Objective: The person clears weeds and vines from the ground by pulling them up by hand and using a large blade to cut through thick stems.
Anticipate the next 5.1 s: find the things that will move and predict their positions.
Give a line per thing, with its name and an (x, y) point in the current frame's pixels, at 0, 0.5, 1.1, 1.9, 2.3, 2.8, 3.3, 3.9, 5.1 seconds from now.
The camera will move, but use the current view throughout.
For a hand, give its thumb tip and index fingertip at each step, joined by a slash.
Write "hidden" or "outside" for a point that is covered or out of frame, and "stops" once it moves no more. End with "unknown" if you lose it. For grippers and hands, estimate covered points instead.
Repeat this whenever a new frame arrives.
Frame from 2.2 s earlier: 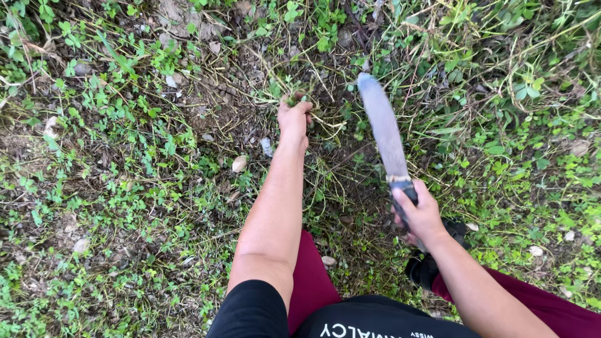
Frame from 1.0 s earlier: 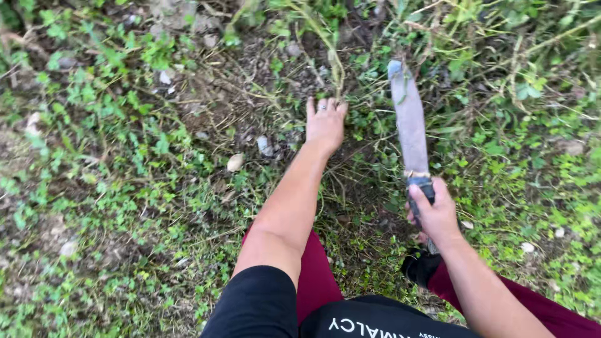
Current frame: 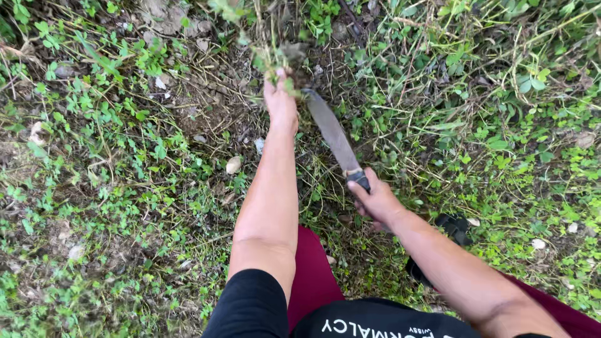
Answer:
machete with dark wrapped handle: (345, 158) (355, 156) (322, 164) (307, 159) (358, 132) (368, 137) (346, 121) (328, 143) (342, 119)
bunch of long-stemmed weeds and vines: (272, 54) (269, 55) (248, 26) (157, 57) (307, 41) (296, 6) (219, 14) (282, 5) outside
left hand: (278, 75)/(281, 74) (278, 66)/(280, 62) (266, 47)/(265, 42) (181, 85)/(176, 74) (296, 81)/(301, 63) (291, 36)/(292, 30) (226, 31)/(223, 31) (290, 22)/(288, 25) (304, 39)/outside
right hand: (354, 187)/(357, 181) (360, 177)/(363, 171) (339, 183)/(341, 176) (322, 178)/(328, 175) (364, 157)/(367, 153) (373, 163)/(374, 161) (345, 145)/(351, 142) (333, 167)/(336, 160) (344, 148)/(350, 140)

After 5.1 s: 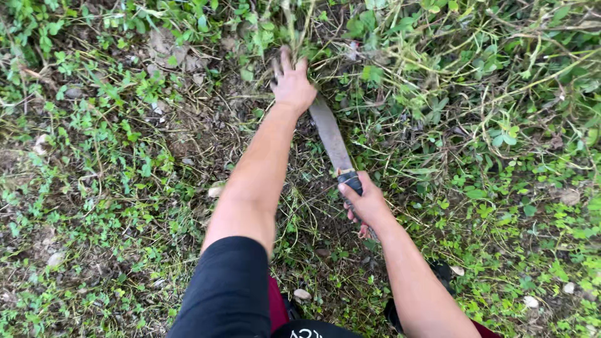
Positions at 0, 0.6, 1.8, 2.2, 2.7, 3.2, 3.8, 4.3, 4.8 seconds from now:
machete with dark wrapped handle: (340, 160) (345, 134) (303, 148) (275, 181) (310, 155) (261, 154) (296, 163) (341, 161) (333, 148)
bunch of long-stemmed weeds and vines: (291, 47) (261, 69) (91, 168) (79, 161) (195, 92) (153, 120) (204, 108) (252, 93) (247, 108)
left hand: (311, 86)/(305, 51) (272, 99)/(272, 96) (95, 185)/(95, 178) (105, 176)/(101, 162) (207, 116)/(214, 114) (159, 119)/(177, 127) (230, 115)/(224, 107) (257, 115)/(258, 115) (260, 120)/(259, 125)
right hand: (340, 187)/(346, 179) (338, 169)/(345, 163) (307, 181)/(314, 173) (281, 205)/(287, 195) (313, 183)/(318, 177) (268, 178)/(271, 168) (300, 186)/(306, 178) (339, 186)/(344, 184) (320, 182)/(325, 179)

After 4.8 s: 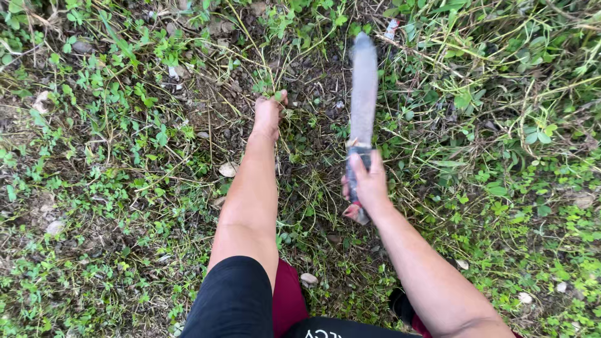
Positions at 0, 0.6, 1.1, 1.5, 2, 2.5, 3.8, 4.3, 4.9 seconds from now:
machete with dark wrapped handle: (362, 130) (361, 137) (380, 137) (347, 168) (339, 165) (349, 163) (358, 135) (353, 150) (354, 147)
bunch of long-stemmed weeds and vines: (272, 80) (280, 35) (286, 27) (238, 46) (277, 64) (289, 65) (295, 33) (298, 36) (302, 34)
left hand: (284, 94)/(282, 99) (301, 46)/(287, 46) (299, 37)/(303, 46) (261, 66)/(252, 58) (290, 91)/(287, 80) (289, 99)/(286, 78) (306, 47)/(307, 47) (308, 44)/(294, 35) (309, 50)/(300, 40)
right hand: (345, 163)/(349, 161) (361, 163)/(364, 160) (380, 164)/(383, 161) (356, 187)/(359, 181) (344, 181)/(338, 181) (361, 173)/(351, 177) (361, 161)/(361, 156) (351, 165)/(355, 163) (360, 163)/(374, 160)

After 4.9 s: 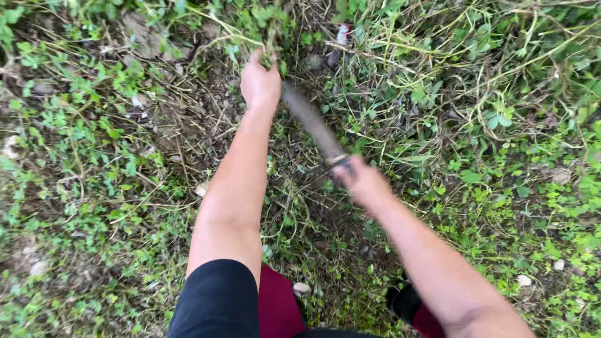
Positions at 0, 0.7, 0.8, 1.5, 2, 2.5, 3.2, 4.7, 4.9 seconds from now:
machete with dark wrapped handle: (331, 150) (379, 166) (375, 172) (425, 142) outside (439, 167) (406, 165) (413, 173) (384, 190)
bunch of long-stemmed weeds and vines: (265, 45) (303, 110) (306, 109) (297, 109) (304, 114) (327, 120) (334, 95) (279, 107) (286, 80)
tangled pile of cut vines: (439, 86) (439, 86) (439, 86) (483, 98) outside (586, 67) stops
left hand: (274, 60)/(263, 51) (319, 142)/(319, 128) (318, 140)/(319, 125) (308, 143)/(310, 127) (322, 131)/(313, 122) (332, 134)/(322, 129) (348, 112)/(333, 100) (296, 114)/(292, 107) (302, 91)/(286, 79)
right hand: (338, 165)/(353, 160) (372, 191)/(390, 180) (365, 199)/(382, 178) (428, 166)/(436, 142) (600, 135)/outside (451, 193)/(444, 176) (414, 181)/(407, 177) (411, 208)/(404, 199) (396, 207)/(387, 200)

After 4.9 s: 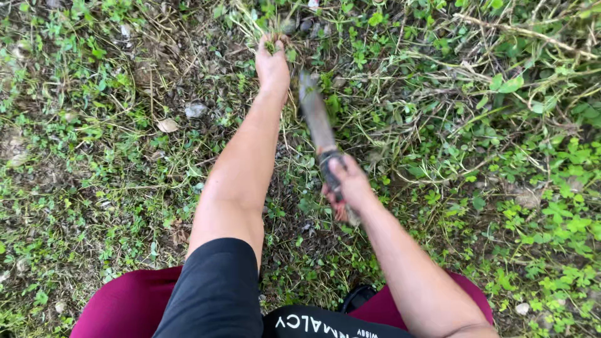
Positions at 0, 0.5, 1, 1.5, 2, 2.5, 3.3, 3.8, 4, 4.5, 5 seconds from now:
machete with dark wrapped handle: (326, 146) (263, 187) (381, 126) (339, 98) (323, 98) (337, 103) (289, 92) (354, 78) (386, 94) (419, 115) (398, 120)
bunch of long-stemmed weeds and vines: (268, 30) (259, 18) (310, 56) (234, 59) (214, 50) (241, 31) (233, 53) (245, 48) (335, 64) (316, 78) (318, 58)
left hand: (280, 43)/(269, 31) (264, 10)/(264, 4) (305, 91)/(313, 77) (250, 85)/(230, 65) (229, 63)/(215, 47) (255, 66)/(253, 52) (239, 82)/(236, 65) (267, 75)/(257, 56) (337, 92)/(339, 72) (318, 96)/(315, 83) (320, 80)/(317, 68)
right hand: (332, 162)/(329, 157) (282, 203)/(277, 193) (382, 145)/(381, 140) (338, 126)/(336, 117) (311, 132)/(314, 123) (340, 126)/(339, 118) (292, 124)/(299, 110) (351, 108)/(354, 99) (383, 124)/(387, 115) (416, 145)/(418, 134) (398, 153)/(399, 140)

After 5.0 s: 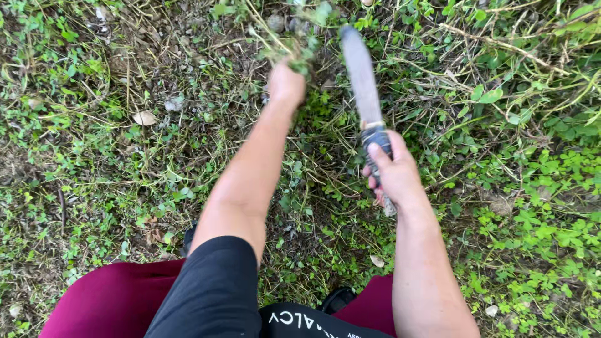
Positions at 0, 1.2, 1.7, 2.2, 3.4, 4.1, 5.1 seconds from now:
machete with dark wrapped handle: (371, 117) (405, 106) (346, 131) (342, 121) (349, 124) (287, 140) (376, 144)
bunch of long-stemmed weeds and vines: (296, 52) (287, 59) (222, 75) (212, 60) (244, 49) outside hidden
left hand: (297, 75)/(294, 61) (301, 77)/(297, 66) (241, 89)/(234, 79) (224, 73)/(215, 60) (254, 80)/(252, 60) (64, 92)/(43, 79) (294, 59)/(291, 38)
right hand: (370, 150)/(371, 137) (375, 153)/(393, 134) (347, 167)/(354, 149) (335, 157)/(337, 148) (346, 151)/(350, 143) (292, 168)/(293, 157) (379, 165)/(381, 154)

